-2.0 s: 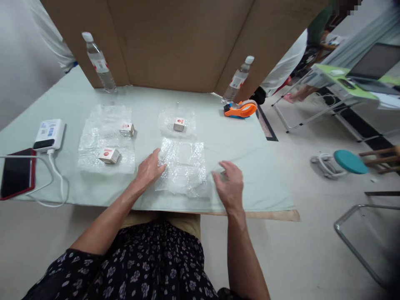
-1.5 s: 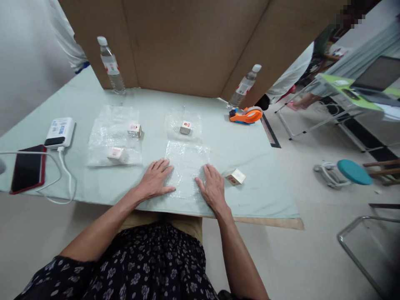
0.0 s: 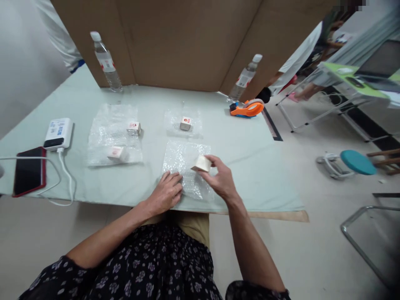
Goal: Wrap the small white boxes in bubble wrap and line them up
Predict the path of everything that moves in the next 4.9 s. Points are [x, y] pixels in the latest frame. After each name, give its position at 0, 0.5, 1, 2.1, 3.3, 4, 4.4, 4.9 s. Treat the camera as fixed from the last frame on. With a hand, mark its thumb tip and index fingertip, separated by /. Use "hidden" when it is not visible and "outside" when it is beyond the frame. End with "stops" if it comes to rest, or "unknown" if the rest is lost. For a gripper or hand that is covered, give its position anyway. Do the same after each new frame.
small white box: [202, 164] [192, 169] [192, 168] [189, 170] [186, 173] hidden hidden [188, 174]
clear bubble wrap sheet: [186, 168] [186, 167] [188, 159] [189, 159] [188, 162] [186, 163] [192, 163] [195, 162]
left hand: [179, 192]/[180, 192] [180, 191]/[183, 192] [185, 176]/[187, 177] [184, 169]/[183, 172] [182, 169]/[180, 170] [168, 170]/[162, 167] [178, 168]/[175, 167] [183, 173]/[189, 174]
right hand: [199, 170]/[202, 158] [190, 174]/[190, 163] [191, 175]/[189, 163] [197, 170]/[197, 173] [188, 178]/[185, 176] [183, 176]/[181, 172] [182, 176]/[182, 172] [191, 181]/[186, 178]

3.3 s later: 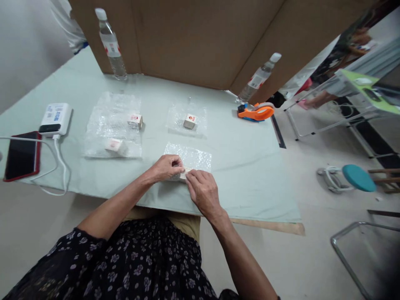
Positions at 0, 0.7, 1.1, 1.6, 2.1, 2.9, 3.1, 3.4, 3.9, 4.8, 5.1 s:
clear bubble wrap sheet: [188, 163] [186, 163] [193, 164] [196, 163] [195, 169] [189, 166] [188, 166] [186, 164] [186, 164] [189, 168] [190, 170]
left hand: [182, 170]/[179, 170] [166, 169]/[161, 164] [178, 167]/[174, 167] [182, 174]/[188, 175] [186, 178]/[187, 177] [187, 178]/[188, 178] [187, 178]/[188, 178] [183, 180]/[192, 166] [185, 177]/[188, 170] [187, 178]/[194, 170] [186, 177]/[194, 171]
right hand: [187, 179]/[184, 176] [181, 177]/[180, 172] [181, 176]/[181, 172] [190, 182]/[184, 179] [206, 184]/[214, 178] [195, 172]/[195, 175] [193, 173]/[191, 174] [189, 182]/[184, 176] [189, 181]/[187, 175] [194, 155]/[196, 153] [189, 154]/[191, 157]

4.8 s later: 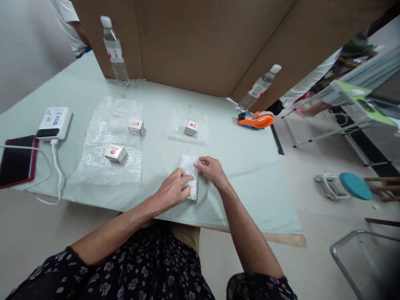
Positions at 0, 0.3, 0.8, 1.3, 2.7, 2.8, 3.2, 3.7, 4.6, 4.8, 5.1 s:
small white box: [191, 189] [190, 189] [190, 189] [185, 183] [181, 193] [182, 193] [182, 192] [182, 192] [199, 190] [228, 176] [252, 155]
clear bubble wrap sheet: [189, 176] [191, 179] [190, 184] [186, 182] [181, 191] [182, 191] [182, 190] [182, 191] [198, 189] [226, 175] [251, 155]
left hand: [188, 187]/[195, 179] [187, 186]/[195, 179] [186, 185]/[194, 175] [184, 182]/[185, 173] [183, 191]/[185, 178] [184, 194]/[186, 175] [183, 190]/[185, 173] [183, 181]/[184, 173] [201, 180]/[198, 170] [221, 170]/[214, 158] [204, 179]/[208, 167]
right hand: [195, 163]/[197, 161] [191, 163]/[192, 165] [194, 164]/[195, 168] [192, 176]/[193, 177] [188, 181]/[187, 183] [187, 177]/[185, 180] [186, 175]/[187, 176] [185, 180]/[183, 185] [193, 199]/[204, 172] [223, 184]/[231, 162] [248, 159]/[256, 146]

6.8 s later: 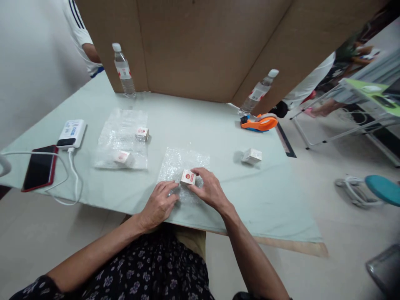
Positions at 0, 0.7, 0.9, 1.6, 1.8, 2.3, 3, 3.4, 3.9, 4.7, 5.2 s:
small white box with red logo: [189, 178] [187, 177] [187, 176] [186, 185] [186, 185] [186, 186] [180, 182] [181, 185] [184, 186] [188, 187] [189, 188]
clear bubble wrap sheet: [183, 173] [186, 165] [186, 166] [187, 171] [187, 172] [187, 171] [183, 173] [186, 173] [190, 174] [195, 179] [195, 178]
left hand: [174, 198]/[179, 199] [180, 177]/[181, 180] [180, 177]/[180, 179] [181, 181]/[181, 186] [180, 182]/[181, 186] [179, 181]/[179, 185] [163, 181]/[161, 184] [166, 181]/[159, 185] [170, 178]/[168, 178] [183, 186]/[184, 188] [185, 190]/[185, 189]
right hand: [191, 184]/[190, 173] [193, 189]/[193, 170] [191, 178]/[192, 180] [190, 185]/[190, 188] [190, 185]/[190, 190] [189, 192]/[186, 190] [181, 190]/[176, 186] [181, 189]/[177, 187] [181, 189]/[177, 186] [205, 197]/[200, 193] [200, 191]/[211, 182]

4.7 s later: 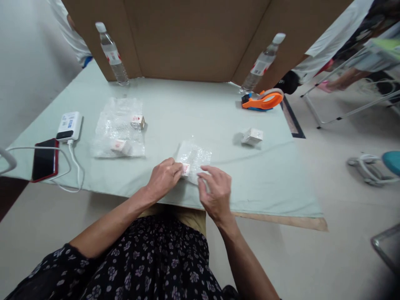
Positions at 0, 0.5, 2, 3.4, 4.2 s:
clear bubble wrap sheet: [193, 163] [192, 162] [183, 158] [186, 165] [182, 170]
left hand: [180, 169]/[181, 171] [182, 173]/[183, 172] [183, 170]/[186, 162] [183, 170]/[189, 167] [178, 170]/[182, 164]
right hand: [201, 178]/[197, 174] [197, 174]/[210, 165] [186, 176]/[180, 171] [185, 154]/[185, 154] [187, 171]/[183, 168]

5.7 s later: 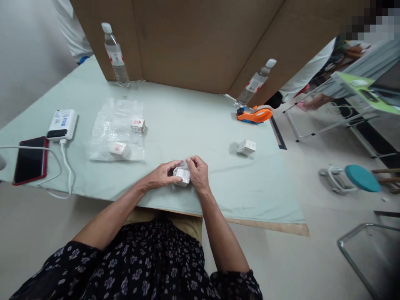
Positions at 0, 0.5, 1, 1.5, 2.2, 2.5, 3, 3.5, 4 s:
small white box with red logo: [182, 176] [182, 174] [181, 174] [182, 174] [178, 174] [180, 174] [183, 175] [216, 149] [234, 145]
clear bubble wrap sheet: [182, 173] [182, 173] [181, 172] [181, 172] [178, 172] [180, 174] [183, 173] [215, 149] [233, 145]
left hand: [181, 179]/[184, 162] [182, 176]/[182, 158] [183, 175]/[183, 159] [183, 174]/[182, 166] [178, 177]/[183, 165] [179, 176]/[182, 166] [179, 174]/[182, 165] [214, 147]/[213, 144] [234, 141]/[231, 138]
right hand: [188, 158]/[187, 163] [187, 162]/[183, 159] [184, 160]/[183, 164] [183, 158]/[182, 161] [183, 166]/[180, 167] [181, 167]/[179, 171] [201, 172]/[195, 167] [222, 186]/[218, 182] [223, 187]/[218, 183]

